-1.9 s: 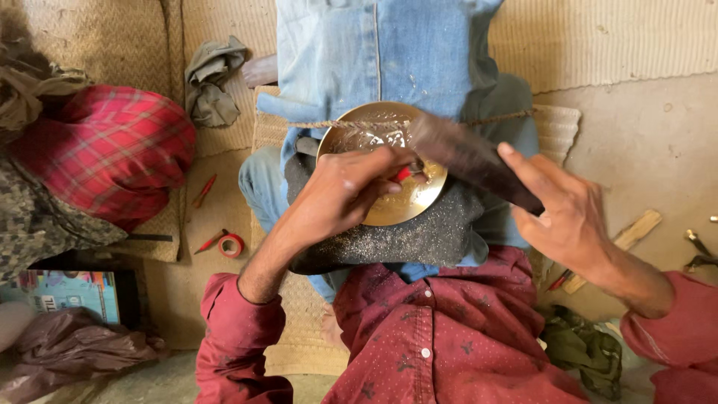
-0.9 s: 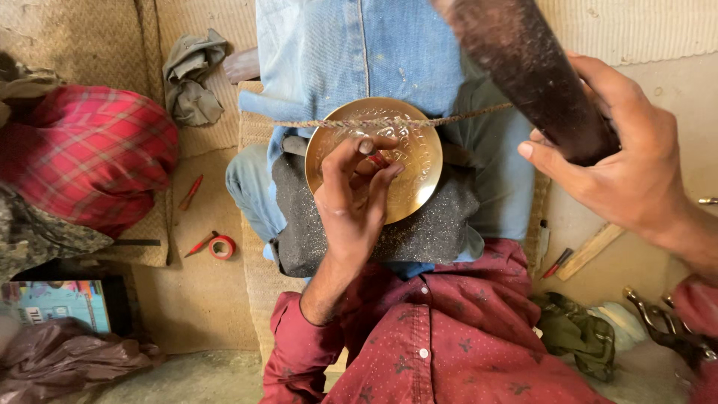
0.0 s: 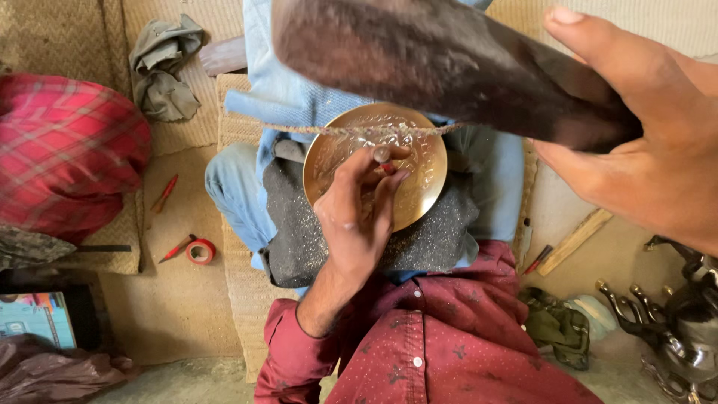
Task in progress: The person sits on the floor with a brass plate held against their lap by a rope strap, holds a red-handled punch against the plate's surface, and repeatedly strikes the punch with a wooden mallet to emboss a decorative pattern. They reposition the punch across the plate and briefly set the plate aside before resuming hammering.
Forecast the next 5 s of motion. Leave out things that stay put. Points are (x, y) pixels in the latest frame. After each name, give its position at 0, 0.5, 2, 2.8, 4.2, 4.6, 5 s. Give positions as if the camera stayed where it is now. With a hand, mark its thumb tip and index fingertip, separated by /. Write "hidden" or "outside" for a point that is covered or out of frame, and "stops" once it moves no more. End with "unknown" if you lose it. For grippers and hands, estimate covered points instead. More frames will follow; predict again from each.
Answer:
dark wooden mallet: (466, 73) (425, 78) (445, 89) (442, 76) (458, 126) (458, 83) (469, 78)
red-handled metal punch: (387, 165) (380, 180) (381, 170) (375, 174) (374, 167) stops
left hand: (397, 171)/(376, 146) (392, 184)/(369, 163) (384, 178)/(369, 152) (383, 178)/(372, 156) (380, 178)/(370, 152) (380, 181)/(361, 149) (376, 180)/(360, 152)
right hand: (539, 132)/(564, 28) (528, 144)/(541, 38) (516, 152)/(488, 53) (505, 134)/(517, 40) (512, 144)/(451, 77) (523, 118)/(505, 36) (508, 156)/(449, 89)

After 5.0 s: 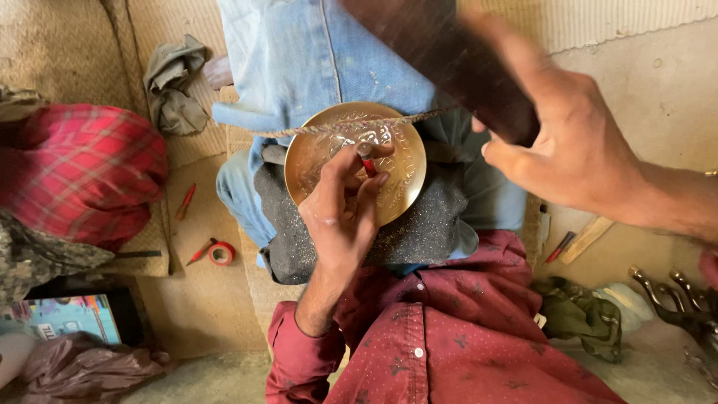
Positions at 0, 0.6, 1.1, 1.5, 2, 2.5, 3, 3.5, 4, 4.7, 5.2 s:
dark wooden mallet: (460, 65) (460, 126) (444, 104) (454, 119) (483, 140) (465, 123) (459, 128) (449, 116) (412, 104) (457, 129) (441, 116)
left hand: (376, 176)/(356, 149) (378, 173)/(358, 152) (380, 179)/(368, 152) (377, 179)/(374, 154) (373, 176)/(376, 151) (370, 175)/(360, 151) (371, 171)/(354, 155) (369, 175)/(352, 151) (370, 174)/(352, 148) (367, 174)/(362, 156) (359, 173)/(356, 150)
right hand: (509, 142)/(439, 79) (516, 142)/(450, 78) (513, 144)/(450, 67) (539, 132)/(459, 103) (535, 146)/(470, 92) (536, 144)/(475, 94) (514, 137)/(439, 80) (506, 129)/(437, 71) (479, 124)/(414, 84) (509, 131)/(441, 94) (512, 138)/(457, 86)

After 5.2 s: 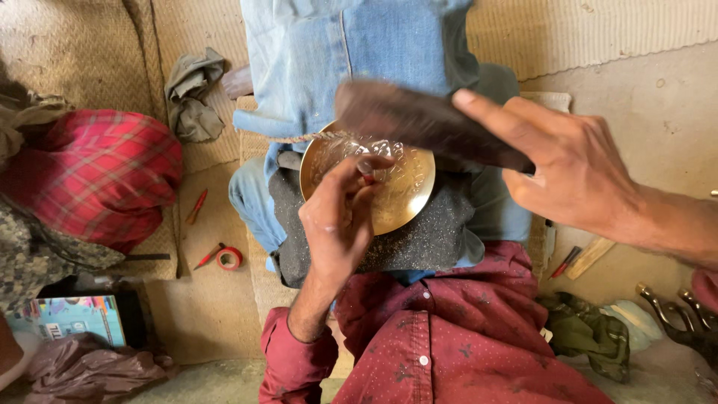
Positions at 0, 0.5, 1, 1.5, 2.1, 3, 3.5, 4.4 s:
dark wooden mallet: (449, 129) (489, 66) (427, 112) (420, 120) (434, 130) (449, 80) (431, 134) (595, 124)
red-handled metal punch: (368, 175) (364, 174) (367, 174) (366, 175) (365, 174) (367, 174) (368, 174) (233, 208)
left hand: (368, 182)/(366, 159) (366, 181)/(355, 157) (369, 187)/(355, 163) (365, 182)/(358, 161) (366, 184)/(355, 160) (367, 185)/(355, 158) (366, 181)/(366, 158) (252, 205)/(216, 200)
right hand: (518, 152)/(465, 100) (506, 133)/(524, 38) (520, 145)/(424, 108) (505, 133)/(442, 93) (489, 146)/(418, 93) (501, 145)/(443, 87) (508, 150)/(442, 103) (538, 151)/(584, 93)

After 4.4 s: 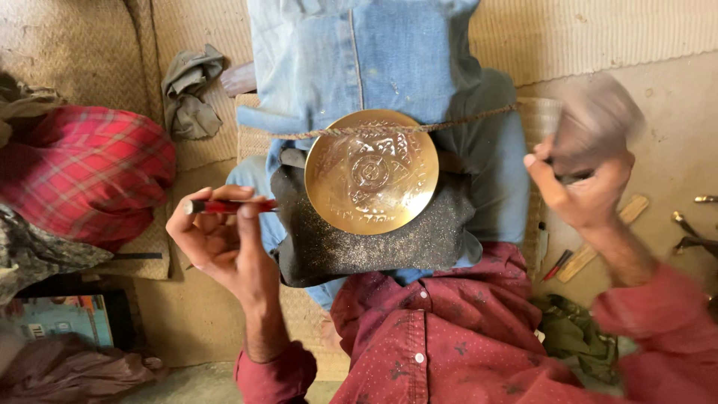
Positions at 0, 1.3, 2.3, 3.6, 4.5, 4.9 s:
dark wooden mallet: (589, 129) (552, 204) stops
red-handled metal punch: (230, 206) (292, 137) (289, 224) (307, 219) (172, 119) (197, 65)
embossed brass plate: (371, 172) (371, 172) (371, 172) (376, 171) (201, 55) (218, 24)
twisted rope strap: (379, 129) (395, 94) (409, 242) (417, 249) (400, 266) (401, 287)
left hand: (249, 203)/(212, 198) (310, 110)/(292, 92) (309, 203)/(298, 195) (317, 190)/(315, 182) (168, 75)/(182, 84) (183, 2)/(184, 27)
right hand: (532, 155)/(578, 99) outside (476, 180)/(473, 152) (477, 177)/(454, 146) (493, 183)/(470, 153) (487, 184)/(470, 159)

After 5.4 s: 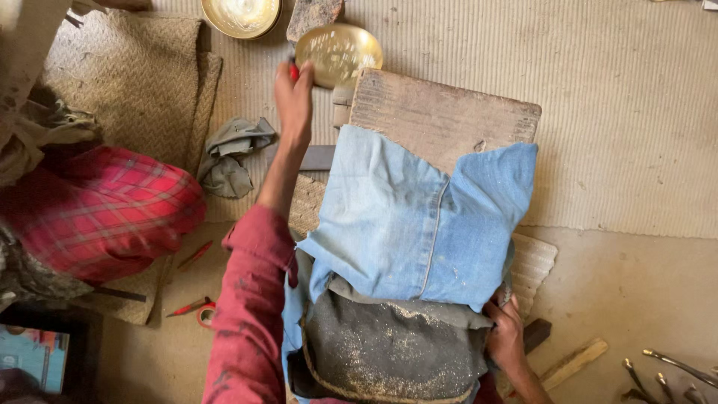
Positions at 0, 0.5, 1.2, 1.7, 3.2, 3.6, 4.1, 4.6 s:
red-handled metal punch: (294, 71) outside (223, 35) (222, 57) (344, 243) (336, 250) (320, 264) (311, 238)
embossed brass plate: (338, 55) (339, 27) outside outside hidden hidden hidden hidden
embossed brass plate: (240, 12) (234, 5) (240, 2) (242, 23) (412, 283) (405, 304) (412, 323) (412, 323)
twisted rope strap: (384, 397) hidden hidden hidden (400, 363) (414, 323) (442, 264) (423, 234)
left hand: (317, 14)/(316, 29) outside outside (242, 12)/(198, 6) (360, 237)/(347, 236) (352, 245)/(339, 242) (337, 248)/(339, 235) (321, 209)/(318, 206)
right hand: (487, 309)/(475, 285) (483, 316)/(475, 293) (483, 314)/(478, 284) (487, 329)/(477, 292) (448, 389)/(446, 381) (466, 320)/(468, 313) (550, 220)/(539, 193) (543, 189)/(559, 159)

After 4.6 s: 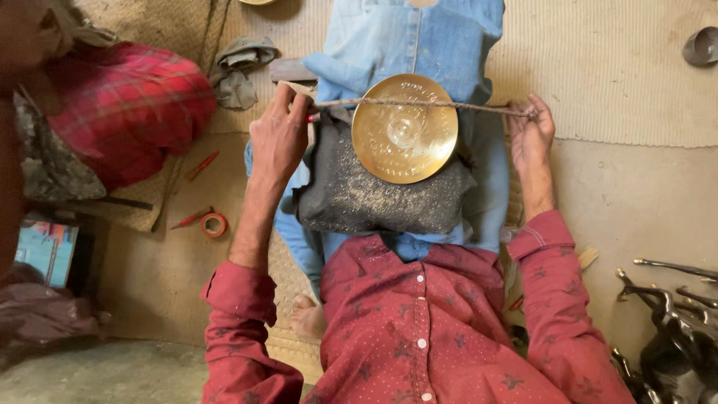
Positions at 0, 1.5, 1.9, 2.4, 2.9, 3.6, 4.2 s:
dark wooden mallet: (529, 235) (529, 235) (529, 235) (561, 226) (545, 180) (513, 89) (472, 97)
red-handled metal punch: (312, 118) (349, 146) (401, 173) (394, 160) (391, 157) (396, 156) (400, 157)
twisted rope strap: (413, 103) (408, 126) (413, 131) stops
left hand: (320, 88)/(317, 81) (343, 141)/(344, 107) (399, 186)/(408, 159) (404, 172)/(402, 143) (407, 173)/(386, 136) (405, 171)/(392, 137) (411, 171)/(397, 139)
right hand: (520, 88)/(530, 56) (451, 152)/(460, 137) (535, 243)/(512, 215) (523, 228)/(538, 212) (481, 223)/(497, 204) (502, 181)/(528, 103) (502, 152)/(488, 77)

